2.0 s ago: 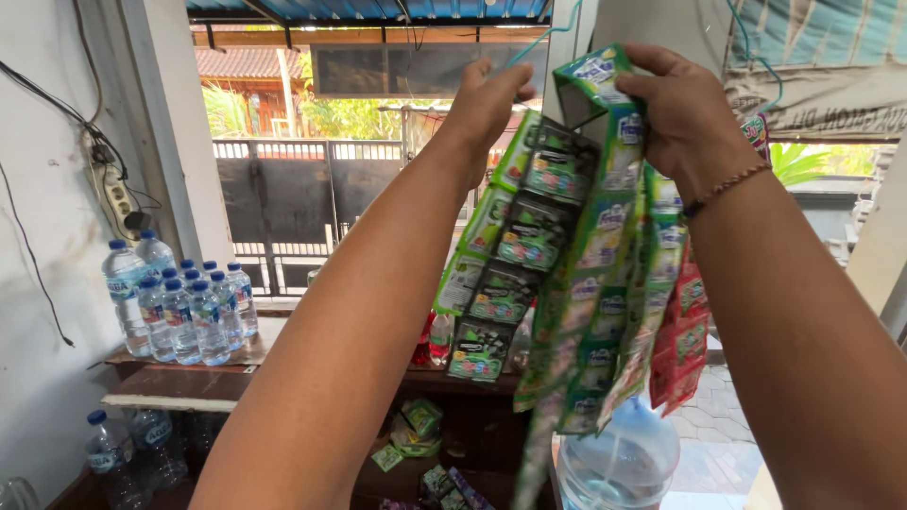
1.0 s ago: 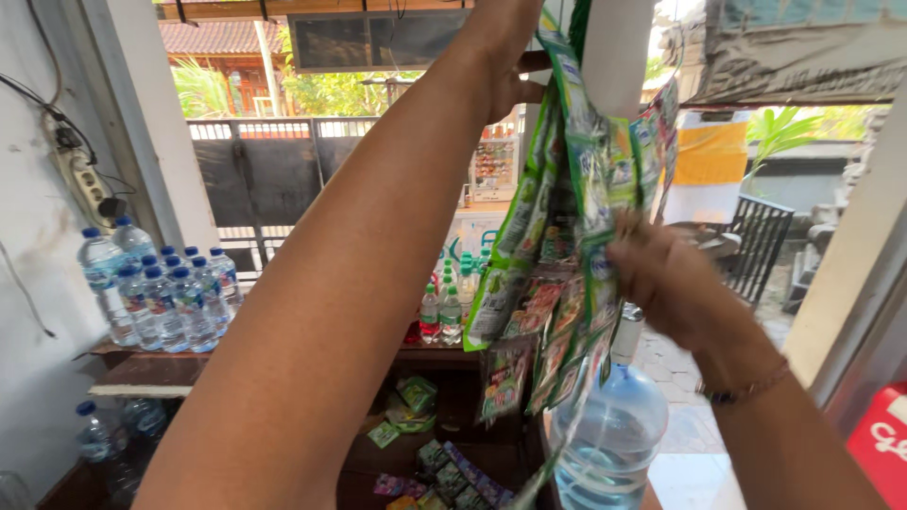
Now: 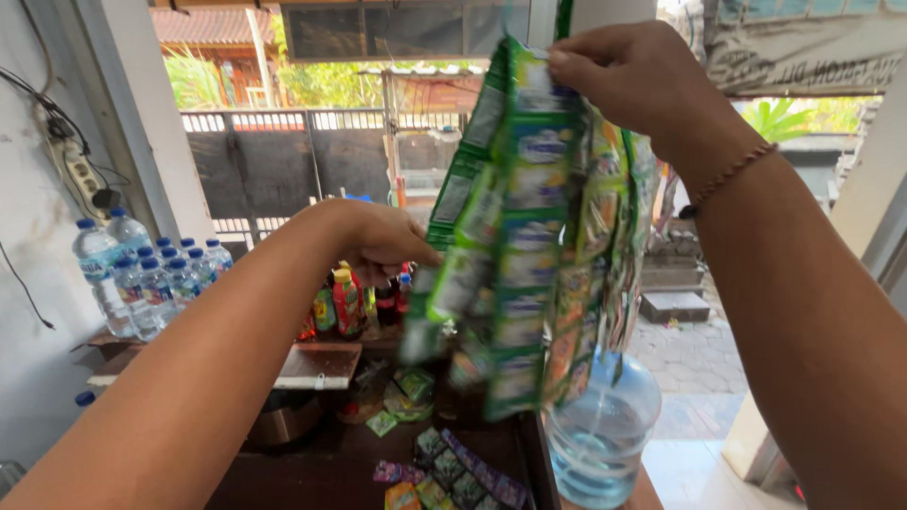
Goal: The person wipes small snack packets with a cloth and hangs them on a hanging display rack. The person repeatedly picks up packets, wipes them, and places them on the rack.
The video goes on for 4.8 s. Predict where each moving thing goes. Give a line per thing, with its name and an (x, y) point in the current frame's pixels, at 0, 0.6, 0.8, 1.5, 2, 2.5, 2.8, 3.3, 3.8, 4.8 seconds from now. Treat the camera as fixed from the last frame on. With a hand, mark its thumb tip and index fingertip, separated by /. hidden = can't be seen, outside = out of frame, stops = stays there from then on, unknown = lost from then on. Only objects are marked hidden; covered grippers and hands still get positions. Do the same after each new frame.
dark green Frenta soda packet strip: (533, 234) (510, 249) (513, 296) hidden hidden hidden hidden hidden hidden (472, 330)
left hand: (433, 257)/(412, 262) (497, 161)/(477, 151) (476, 233)/(461, 191) outside outside outside outside outside outside outside
right hand: (564, 58)/(566, 61) (545, 157)/(545, 126) (539, 243)/(542, 217) outside outside outside outside outside outside outside

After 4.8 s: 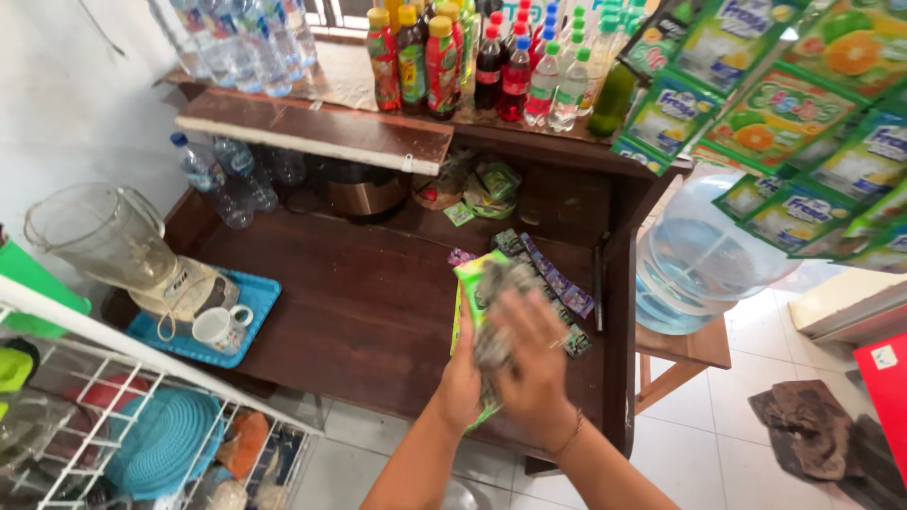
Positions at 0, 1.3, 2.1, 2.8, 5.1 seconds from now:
lime green JasJus packet strip: (472, 319) (529, 309) (493, 298) (491, 317) outside
grey checked cloth: (500, 312) (567, 384) (517, 336) (510, 394) hidden
left hand: (460, 322)/(492, 291) (503, 313)/(496, 262) (470, 303)/(527, 292) (446, 298)/(488, 259) outside
right hand: (501, 340)/(503, 301) (556, 331)/(555, 300) (531, 358)/(544, 323) (522, 413)/(525, 379) unknown

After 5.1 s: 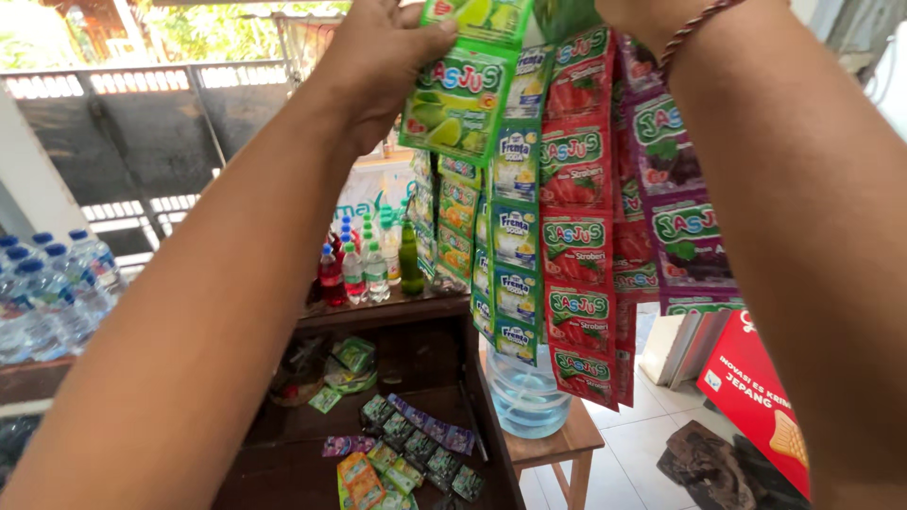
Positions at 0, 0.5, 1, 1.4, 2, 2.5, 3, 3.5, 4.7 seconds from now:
lime green JasJus packet strip: (468, 71) (548, 47) (578, 116) (562, 124) hidden hidden hidden hidden hidden
grey checked cloth: hidden hidden hidden hidden (427, 475) outside outside outside outside
yellow-green JasJus packet strip: (349, 493) (349, 493) (349, 493) (349, 493) (349, 493) (349, 493) (349, 493) outside outside
left hand: (453, 28)/outside (540, 26)/outside (567, 83)/(564, 49) (569, 84)/(566, 31) (432, 261)/(415, 208) outside outside outside outside

